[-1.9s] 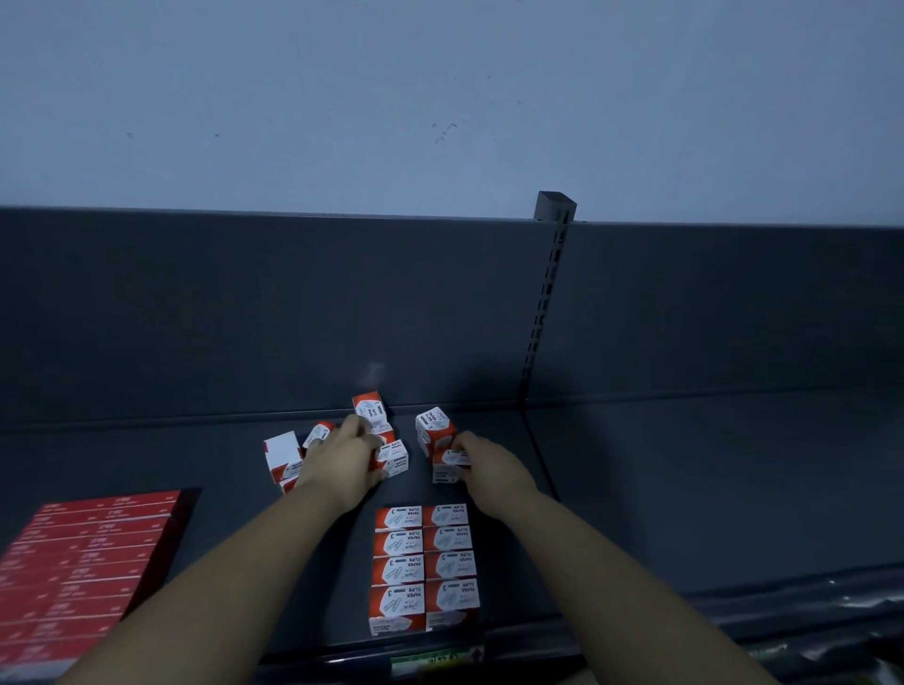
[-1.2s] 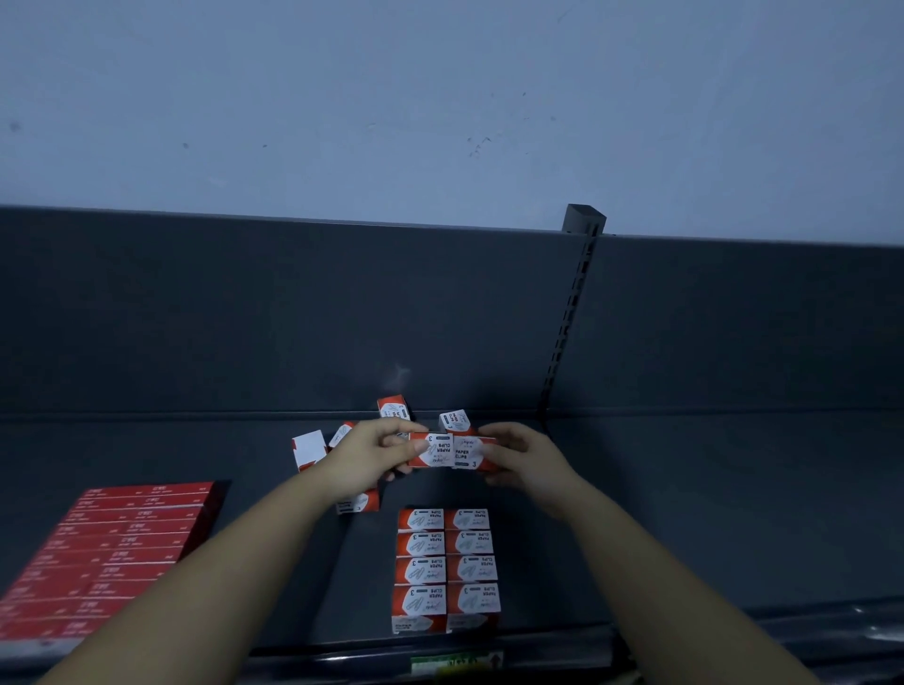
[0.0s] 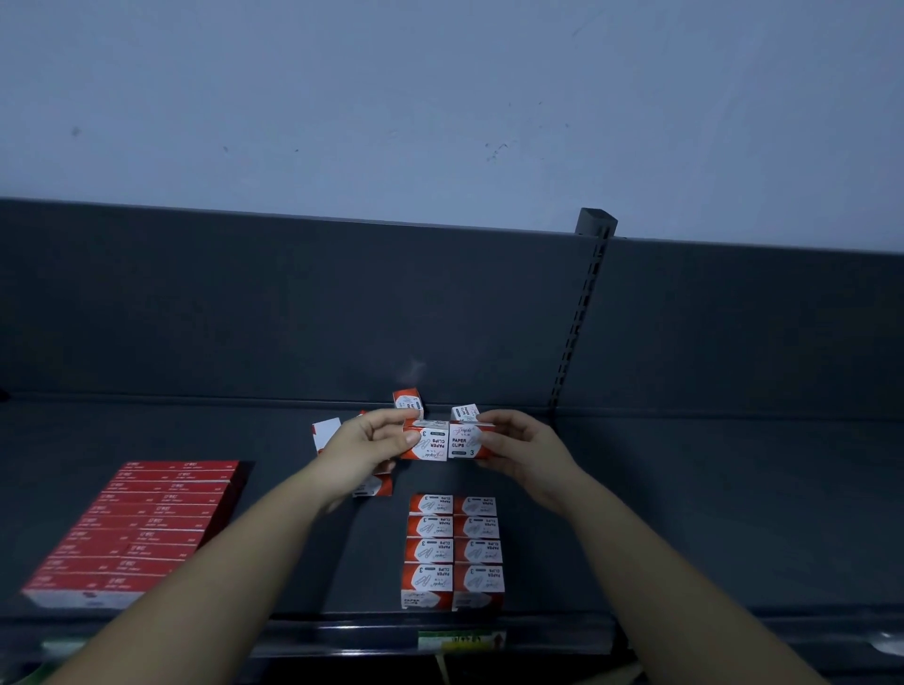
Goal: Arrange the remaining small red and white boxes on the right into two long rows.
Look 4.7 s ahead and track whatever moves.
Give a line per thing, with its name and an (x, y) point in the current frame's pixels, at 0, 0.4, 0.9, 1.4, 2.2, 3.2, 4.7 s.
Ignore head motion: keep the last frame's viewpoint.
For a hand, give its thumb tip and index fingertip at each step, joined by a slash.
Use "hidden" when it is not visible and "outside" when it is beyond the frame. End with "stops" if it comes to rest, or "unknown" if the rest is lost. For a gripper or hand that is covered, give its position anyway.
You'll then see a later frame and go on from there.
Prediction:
small red and white paper clip box: (427, 441) (413, 423) (415, 411) (434, 418) (434, 456) (433, 485) (433, 486)
small red and white paper clip box: (470, 441) (461, 414) (471, 409) (480, 424) (476, 458) (474, 483) (475, 488)
left hand: (417, 437)/(423, 415) (401, 418)/(406, 412) (420, 415)/(414, 394) (436, 422)/(435, 399) (439, 445)/(438, 440) (425, 479)/(440, 479) (422, 447)/(433, 442)
right hand: (477, 438)/(475, 422) (471, 437)/(467, 399) (478, 431)/(477, 396) (486, 445)/(486, 408) (474, 466)/(480, 445) (473, 475)/(462, 471) (495, 458)/(484, 453)

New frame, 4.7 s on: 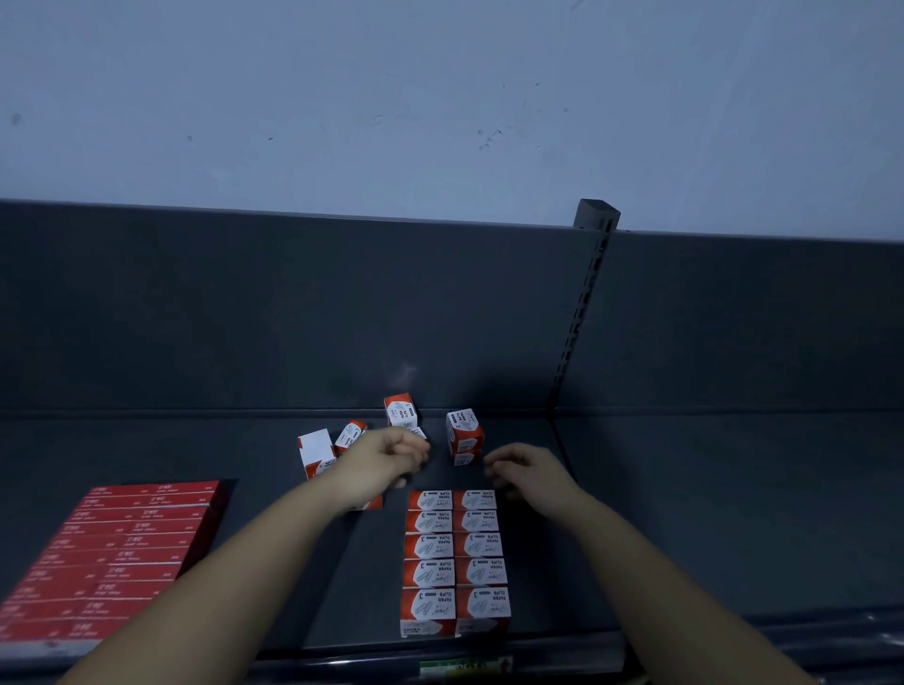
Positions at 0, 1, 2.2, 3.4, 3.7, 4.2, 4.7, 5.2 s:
small red and white paper clip box: (414, 436) (407, 436) (433, 434) (436, 450) (436, 448) (435, 452) (429, 468) (429, 476)
small red and white paper clip box: (463, 425) (459, 424) (478, 437) (483, 447) (483, 446) (481, 448) (484, 474) (472, 477)
left hand: (418, 459)/(429, 453) (412, 440)/(399, 425) (417, 415)/(431, 417) (417, 428)/(437, 422) (424, 426)/(437, 418) (422, 438)/(431, 422) (421, 470)/(425, 452) (416, 472)/(425, 465)
right hand: (495, 466)/(483, 461) (457, 430)/(473, 435) (488, 439)/(480, 419) (494, 448)/(484, 426) (492, 449)/(483, 424) (488, 451)/(483, 425) (487, 482)/(487, 462) (486, 475)/(472, 467)

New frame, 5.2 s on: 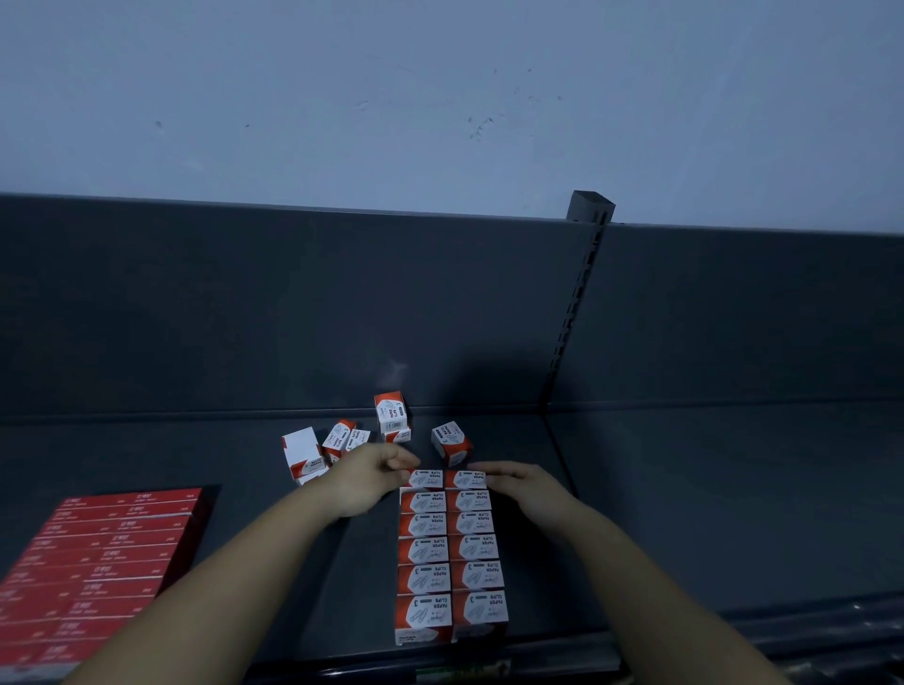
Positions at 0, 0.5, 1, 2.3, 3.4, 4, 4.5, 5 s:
small red and white paper clip box: (391, 410) (391, 410) (391, 410) (388, 406) (406, 391) (434, 420) (434, 442) (418, 452)
small red and white paper clip box: (452, 442) (452, 442) (452, 442) (452, 442) (462, 443) (487, 412) (481, 436) (467, 445)
left hand: (408, 473)/(417, 466) (413, 478)/(426, 471) (409, 477)/(425, 475) (395, 424)/(371, 389) (413, 420)/(402, 380) (420, 427)/(433, 409) (414, 443)/(435, 423) (400, 448)/(419, 427)
right hand: (480, 475)/(466, 467) (479, 475)/(464, 471) (478, 475)/(462, 473) (475, 451)/(486, 445) (460, 450)/(475, 433) (496, 419)/(494, 392) (488, 446)/(484, 419) (476, 453)/(472, 429)

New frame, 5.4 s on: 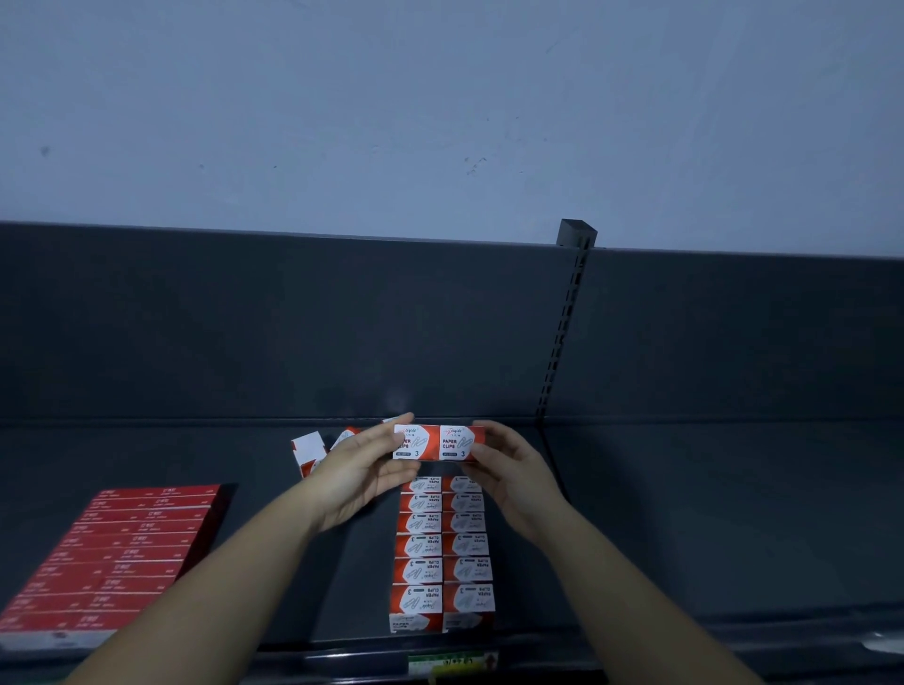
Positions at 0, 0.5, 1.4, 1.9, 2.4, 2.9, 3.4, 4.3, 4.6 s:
small red and white paper clip box: (415, 442) (421, 437) (418, 459) (421, 462) stops
small red and white paper clip box: (462, 442) (465, 437) (459, 458) (460, 463) stops
left hand: (407, 436)/(419, 418) (411, 429)/(419, 414) (405, 465)/(411, 449) (410, 470)/(420, 454) (409, 457)/(421, 458) (412, 464)/(423, 466) (410, 462)/(428, 459) (411, 459)/(428, 458) (388, 447)/(408, 436)
right hand: (470, 449)/(467, 429) (472, 442)/(473, 420) (464, 462)/(468, 443) (471, 473)/(469, 456) (477, 461)/(472, 459) (473, 466)/(459, 462) (472, 466)/(458, 462) (470, 466)/(457, 464) (472, 461)/(460, 454)

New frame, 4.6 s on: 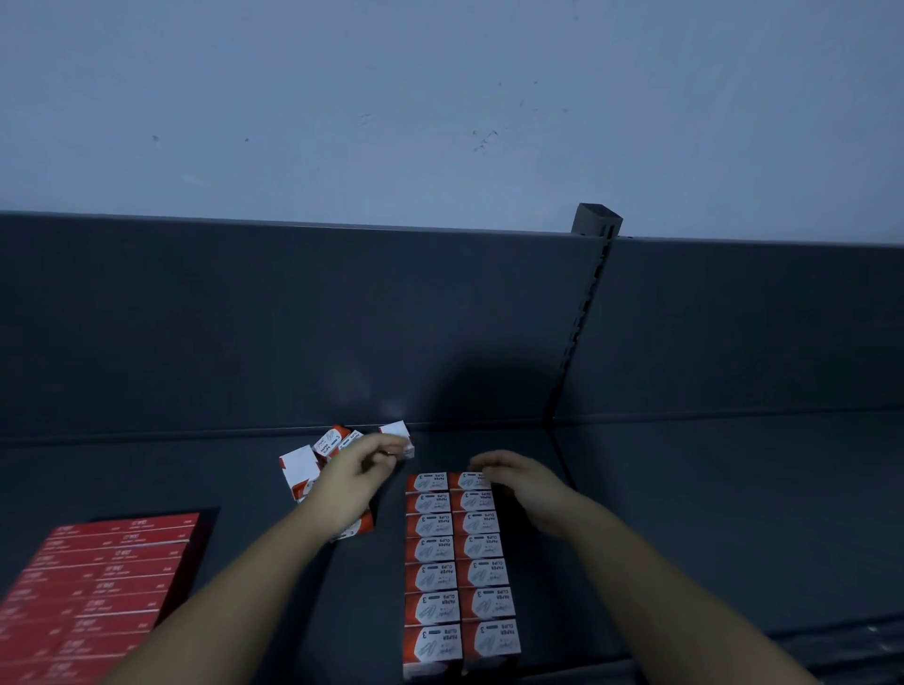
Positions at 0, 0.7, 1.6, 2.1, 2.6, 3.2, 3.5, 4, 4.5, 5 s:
small red and white paper clip box: (331, 441) (331, 441) (321, 434) (317, 418) (376, 406) (425, 443) (435, 445) (416, 439) (437, 452) (433, 451)
small red and white paper clip box: (350, 441) (350, 441) (350, 454) (380, 414) (431, 413) (476, 439) (482, 444) (488, 443) (485, 448) (482, 450)
left hand: (389, 461)/(412, 451) (280, 448)/(295, 435) (324, 438)/(312, 439) (318, 414)/(318, 407) (365, 392)/(375, 390) (422, 476)/(421, 429) (437, 466)/(432, 419) (412, 433)/(426, 432) (439, 430)/(438, 443) (437, 430)/(430, 437)
right hand: (483, 474)/(468, 466) (396, 452)/(377, 445) (368, 458)/(354, 437) (385, 414)/(393, 394) (442, 410)/(439, 396) (481, 433)/(475, 418) (489, 438)/(481, 424) (495, 440)/(486, 420) (491, 440)/(484, 429) (488, 442)/(487, 430)

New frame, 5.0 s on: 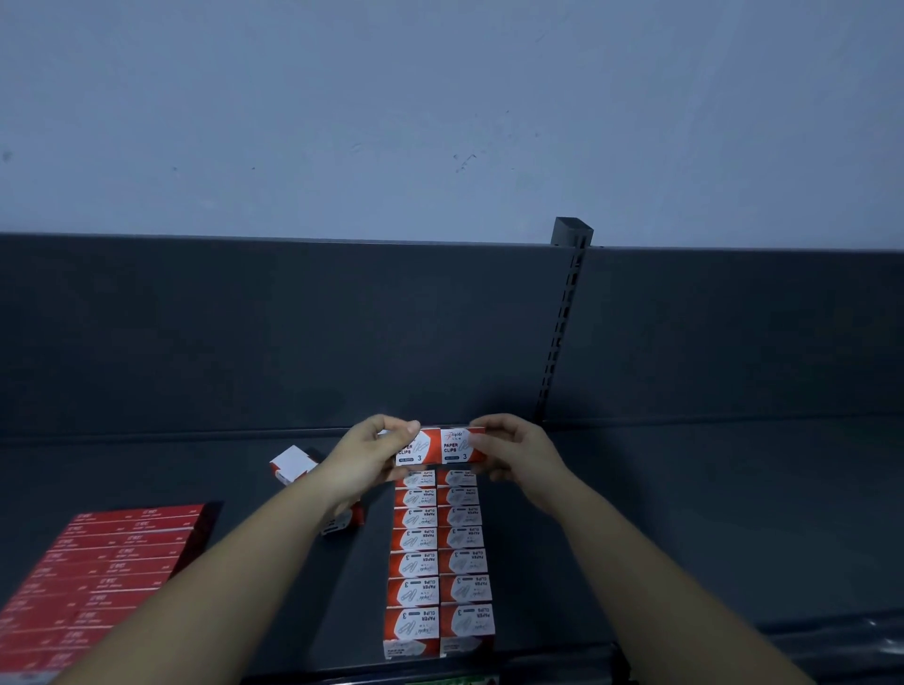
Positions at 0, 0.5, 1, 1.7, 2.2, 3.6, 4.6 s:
small red and white paper clip box: (418, 446) (420, 439) (414, 454) (419, 465) stops
small red and white paper clip box: (463, 445) (469, 437) (457, 452) (455, 461) stops
left hand: (420, 426)/(417, 434) (418, 430)/(416, 424) (414, 447)/(411, 444) (411, 454)/(424, 460) (411, 453)/(426, 463) (400, 439)/(422, 444) (400, 427)/(416, 427)
right hand: (469, 438)/(469, 427) (470, 444)/(479, 428) (456, 458)/(466, 443) (459, 460)/(447, 457) (458, 461)/(444, 461) (457, 438)/(463, 435) (465, 448)/(463, 440)

